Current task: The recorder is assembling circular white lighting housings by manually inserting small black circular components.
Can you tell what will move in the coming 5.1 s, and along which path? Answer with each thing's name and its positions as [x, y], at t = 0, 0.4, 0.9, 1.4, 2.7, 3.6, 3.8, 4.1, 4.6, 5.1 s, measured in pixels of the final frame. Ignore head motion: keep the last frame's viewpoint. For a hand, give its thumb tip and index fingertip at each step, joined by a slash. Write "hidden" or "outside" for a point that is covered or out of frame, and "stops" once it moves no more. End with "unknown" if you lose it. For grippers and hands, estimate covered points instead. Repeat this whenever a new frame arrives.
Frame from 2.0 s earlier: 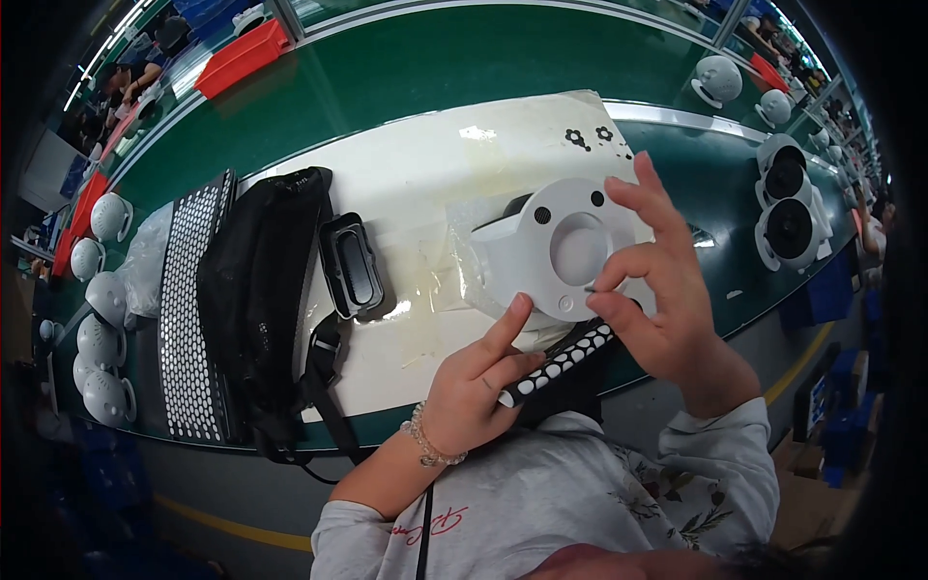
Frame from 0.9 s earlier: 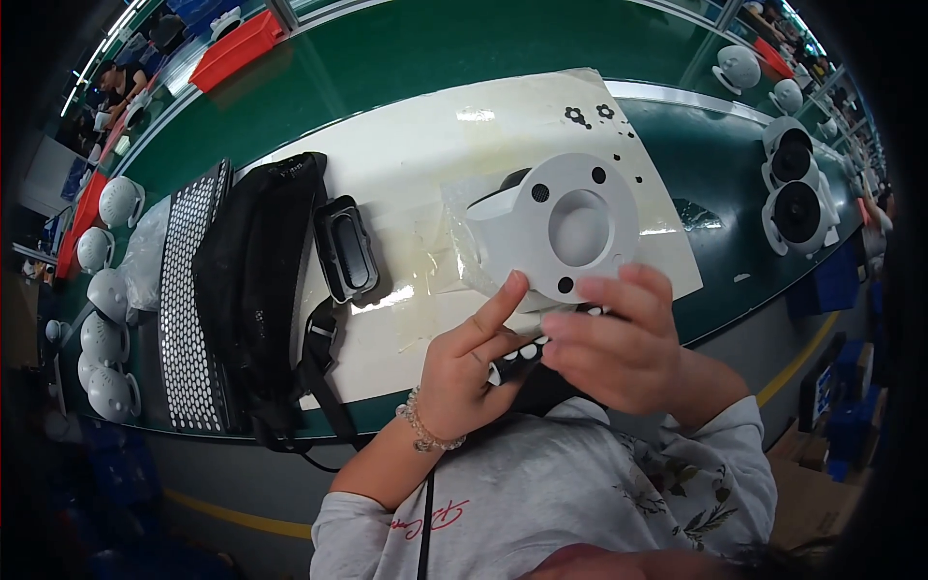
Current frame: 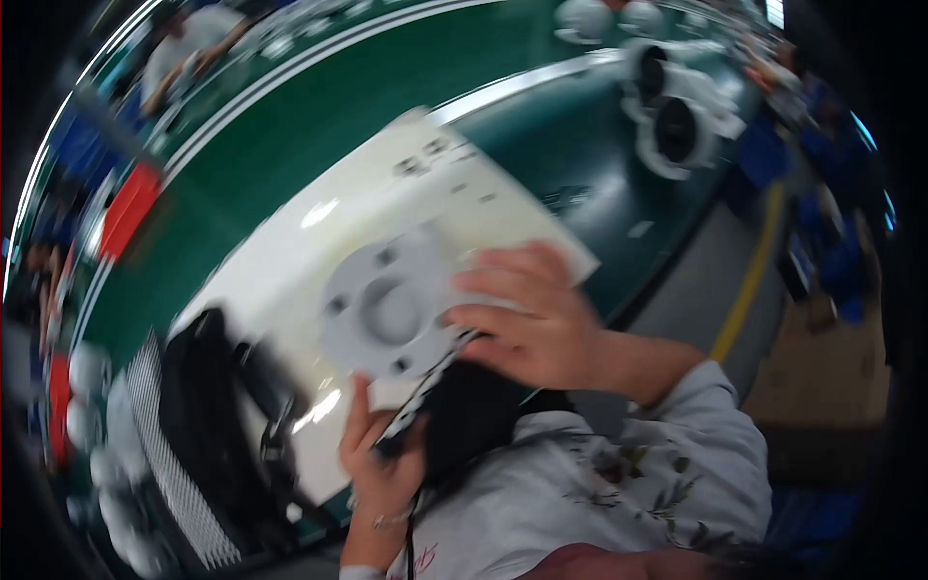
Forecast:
white round lighting housing: [389, 304] [497, 252] [289, 113] [320, 104] stops
white round lighting housing: [676, 133] [676, 133] [676, 133] [676, 133] [676, 133] [676, 133] [676, 133] [676, 133] [435, 301] [437, 300]
black sheet of adhesive pads with white dots: [442, 389] [424, 419] [434, 432] [434, 419] [429, 431] [422, 441] [430, 427] [451, 403] stops
left hand: [416, 418]/[396, 413] [394, 441]/[332, 402] [410, 455]/[388, 429] [410, 452]/[394, 446] [418, 452]/[393, 435] [413, 449]/[397, 446] [413, 451]/[397, 446] [422, 433]/[407, 415] [423, 436]/[413, 416] [428, 437]/[415, 421]
right hand: [475, 346]/[467, 305] [395, 292]/[394, 267] [300, 188]/[300, 186] [595, 167]/[620, 148] [468, 415]/[467, 384] [463, 420]/[466, 425] [470, 432]/[462, 464] [407, 246]/[385, 142] [424, 289]/[358, 271] [362, 310]/[310, 243]

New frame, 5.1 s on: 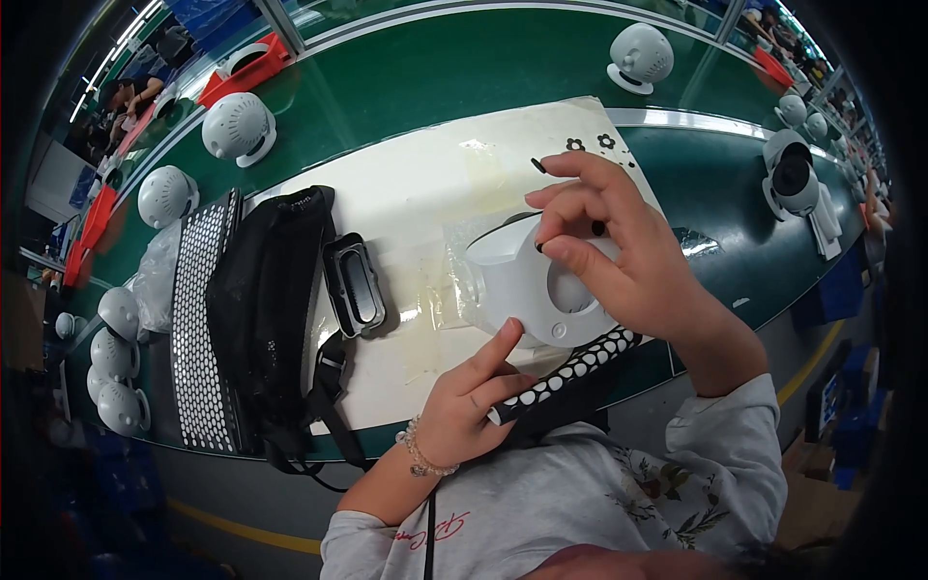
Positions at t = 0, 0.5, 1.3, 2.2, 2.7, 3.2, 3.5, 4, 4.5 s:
white round lighting housing: [539, 278] [542, 276] [544, 273] [554, 272] [555, 269] [540, 46] [516, 44] [547, 44] [547, 44]
white round lighting housing: [238, 128] [238, 128] [238, 128] [238, 128] [238, 128] [238, 128] [238, 128] [335, 69] [517, 298]
black sheet of adhesive pads with white dots: [568, 378] [556, 383] [549, 382] [558, 375] [559, 374] [478, 385] [463, 386] [469, 390] [513, 396]
left hand: [520, 400]/[526, 379] [512, 399]/[527, 375] [509, 397]/[536, 363] [520, 389]/[525, 370] [523, 382]/[519, 369] [444, 403]/[428, 387] [438, 409]/[417, 399] [440, 414]/[423, 398] [478, 417]/[464, 408]
right hand: [563, 252]/[548, 167] [579, 326]/[580, 320] [577, 338]/[580, 328] [618, 312]/[627, 304] [621, 317]/[617, 276] [533, 70]/[532, 60] [485, 99]/[490, 96] [403, 86]/[403, 69] [583, 202]/[570, 182]

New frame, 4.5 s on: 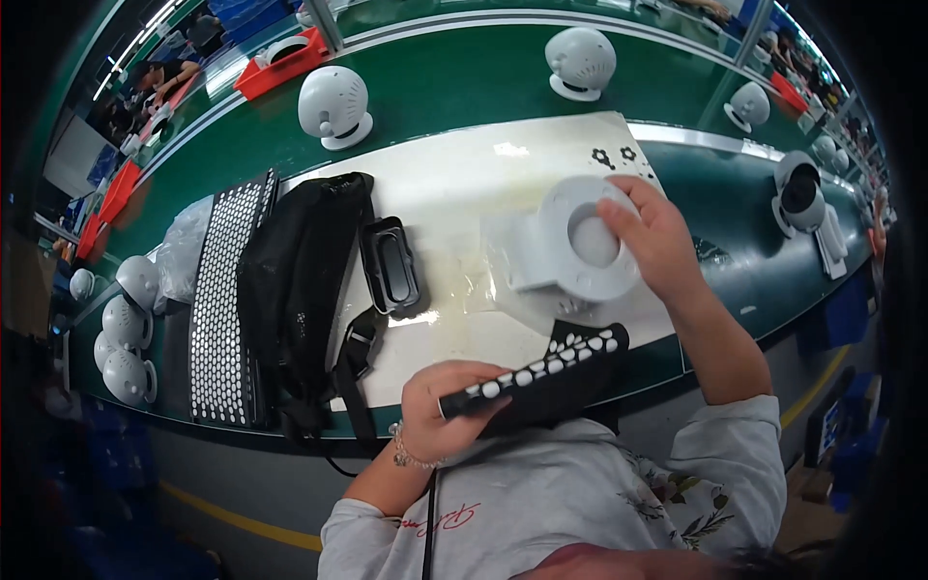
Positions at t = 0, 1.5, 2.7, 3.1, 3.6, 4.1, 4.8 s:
white round lighting housing: [576, 244] [585, 244] [580, 261] [570, 268] [577, 262] [579, 266] [585, 265]
black sheet of adhesive pads with white dots: [539, 377] [556, 380] [589, 362] [588, 365] [577, 368] stops
left hand: [505, 398]/[493, 387] [533, 389]/[527, 377] [541, 379]/[537, 367] [543, 382]/[542, 368] [552, 381]/[540, 369] [552, 376]/[547, 360] [548, 373]/[537, 368]
right hand: [610, 200]/[598, 184] [593, 364]/[639, 367] [630, 242]/[636, 173] [593, 239]/[581, 175] [606, 308]/[611, 298] [606, 340]/[604, 310] [641, 303]/[643, 298]

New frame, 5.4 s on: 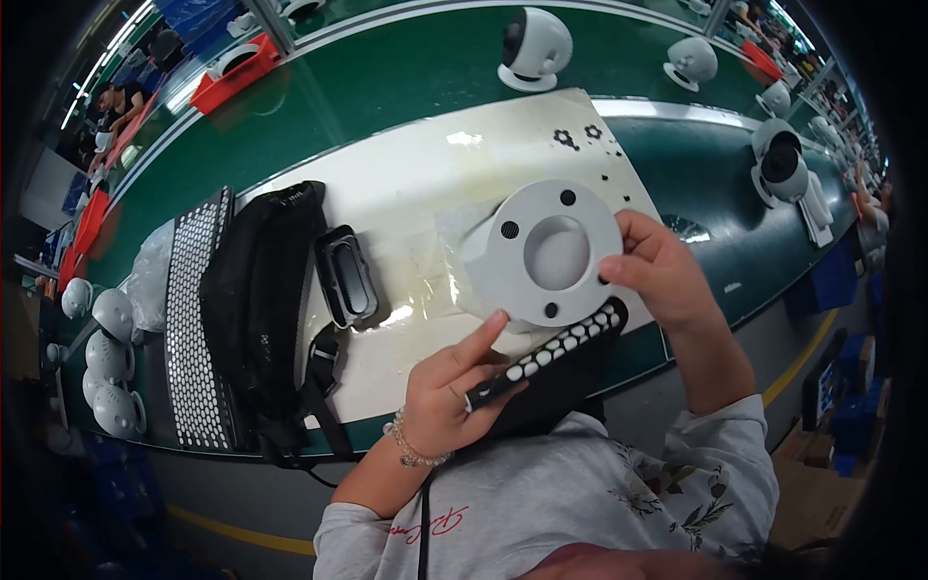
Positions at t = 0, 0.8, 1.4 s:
white round lighting housing: [539, 257] [452, 46] [452, 46]
white round lighting housing: [535, 46] [535, 46] [539, 185]
left hand: [513, 382]/[502, 373] [501, 404]/[498, 378] [505, 392]/[501, 363]
right hand: [607, 259]/[591, 239] [525, 84]/[547, 70] [593, 118]/[565, 106]

